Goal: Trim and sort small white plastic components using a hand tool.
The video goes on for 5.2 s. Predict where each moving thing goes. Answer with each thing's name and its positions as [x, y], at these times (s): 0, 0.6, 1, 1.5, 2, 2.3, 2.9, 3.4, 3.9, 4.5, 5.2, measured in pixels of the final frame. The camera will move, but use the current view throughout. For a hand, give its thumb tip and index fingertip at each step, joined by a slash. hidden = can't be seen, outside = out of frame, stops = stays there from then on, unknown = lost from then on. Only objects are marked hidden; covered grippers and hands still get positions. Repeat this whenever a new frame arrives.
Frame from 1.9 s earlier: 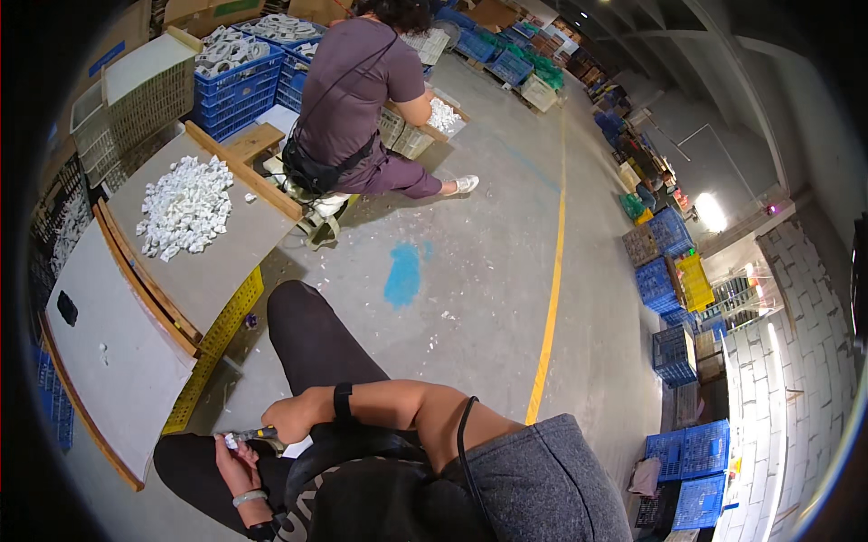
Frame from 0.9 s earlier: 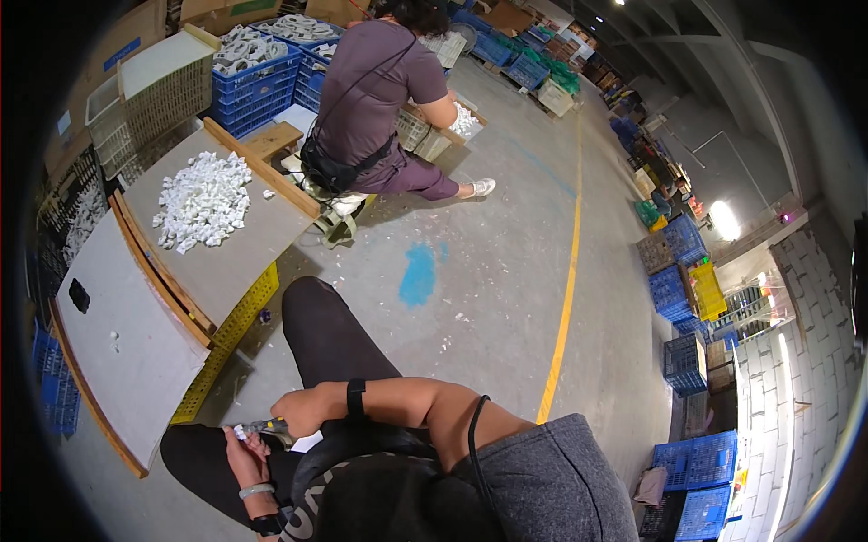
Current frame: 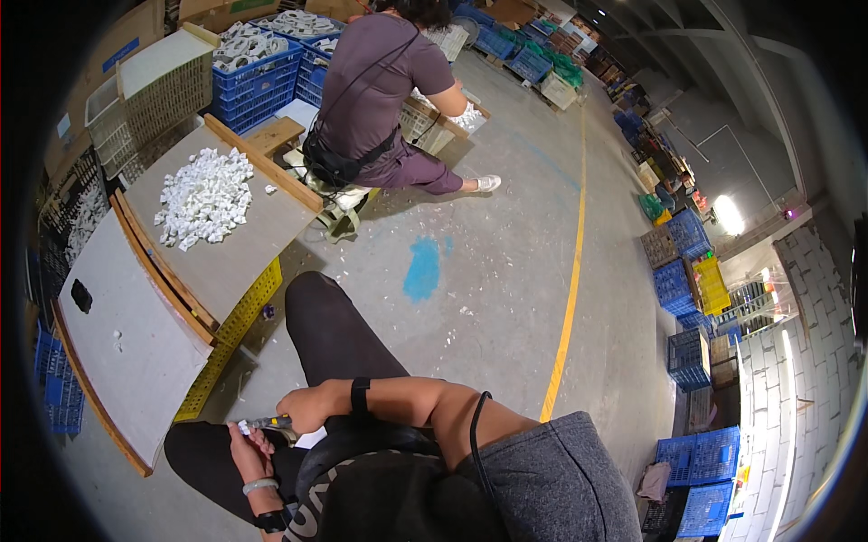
cutting pliers with gray and yellow handles: [274, 423] [276, 423] [275, 424] [279, 420] [290, 411] stops
left hand: [226, 421]/[251, 434] [227, 421]/[252, 434] [227, 422]/[251, 436] [230, 418]/[255, 432] [237, 414]/[259, 428] [236, 410]/[261, 418] [239, 412]/[264, 422] [238, 413]/[260, 420] [236, 414]/[259, 423] [237, 416]/[261, 418] [243, 413]/[266, 423]
right hand: [300, 426]/[287, 419] [301, 428]/[289, 422] [297, 430]/[290, 424] [299, 426]/[292, 420] [309, 417]/[295, 414] [310, 416]/[303, 419] [316, 416]/[307, 418] [320, 417]/[299, 420] [302, 406]/[293, 398] [314, 415]/[295, 415] [310, 414]/[302, 413]

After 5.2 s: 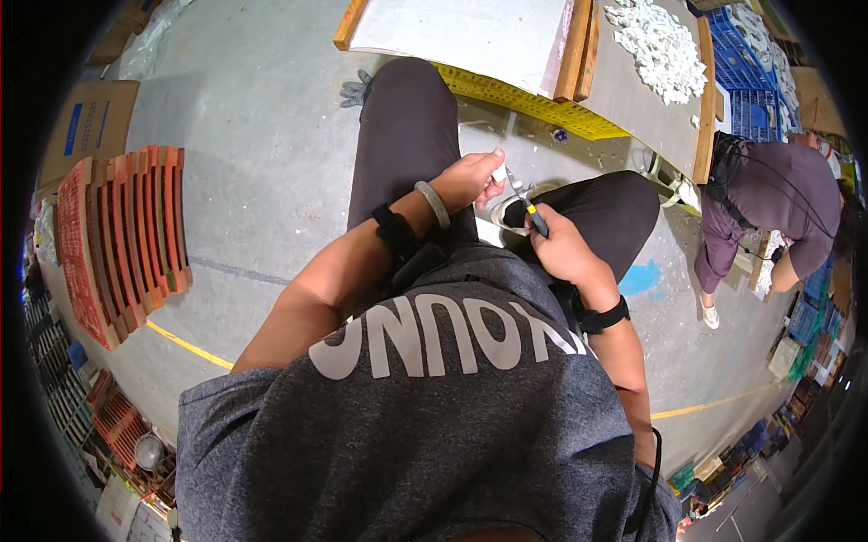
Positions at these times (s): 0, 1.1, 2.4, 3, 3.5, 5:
left hand: [501, 153]/[497, 183] [500, 150]/[498, 183] [501, 153]/[499, 186] [504, 166]/[517, 170] [502, 162]/[516, 155] [503, 153]/[507, 175]
right hand: [534, 236]/[528, 225] [533, 241]/[523, 226] [544, 246]/[532, 225] [552, 244]/[541, 224] [544, 253]/[530, 222] [537, 248]/[526, 234]

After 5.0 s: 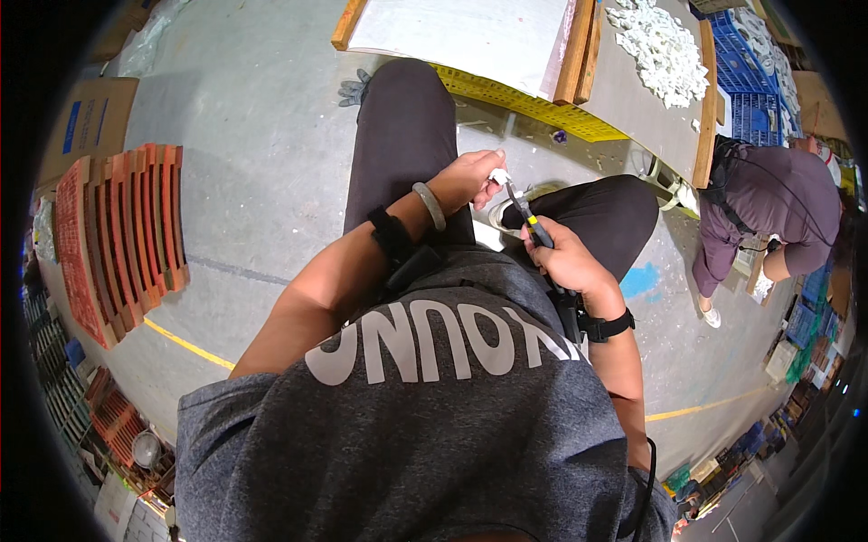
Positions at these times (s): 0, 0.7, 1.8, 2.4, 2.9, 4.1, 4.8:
left hand: [501, 156]/[505, 177] [496, 152]/[493, 184] [496, 155]/[498, 177] [491, 158]/[506, 163] [500, 169]/[509, 170] [494, 170]/[495, 182] [491, 151]/[499, 161]
right hand: [534, 251]/[523, 238] [530, 254]/[520, 235] [533, 251]/[523, 233] [546, 249]/[538, 215] [547, 247]/[544, 211] [538, 230]/[529, 206] [537, 191]/[533, 190]

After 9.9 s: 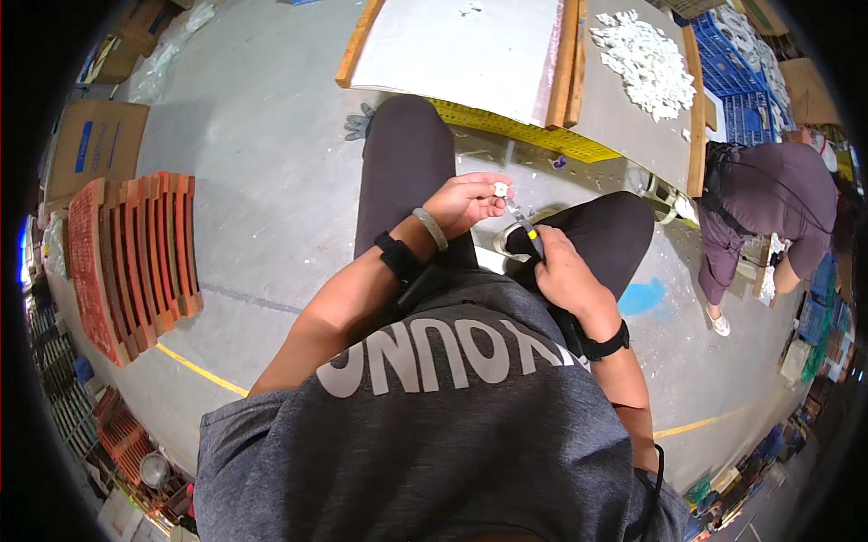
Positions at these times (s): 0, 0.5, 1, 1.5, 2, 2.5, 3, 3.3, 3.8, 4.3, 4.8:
cutting pliers with gray and yellow handles: [530, 232] [546, 207] [560, 205] [566, 206] [527, 220] [525, 222] stops
small white plastic component: [500, 190] [519, 220] [504, 188] [494, 174] [498, 179] [497, 186] stops
left hand: [493, 189]/[509, 183] [511, 219]/[519, 214] [497, 188]/[508, 184] [484, 173]/[497, 167] [488, 179]/[501, 176] [490, 185]/[499, 179] [493, 192]/[500, 183] [487, 181]/[497, 180] [489, 181]/[504, 179] [490, 184]/[502, 182] [488, 177]/[504, 182]
right hand: [549, 260]/[540, 230] [530, 230]/[532, 223] [547, 230]/[543, 207] [557, 236]/[557, 216] [537, 250]/[535, 218] [542, 250]/[542, 223] [539, 247]/[545, 234] [544, 249]/[547, 236] [547, 248]/[546, 221] [546, 249]/[545, 231] [547, 255]/[540, 225]

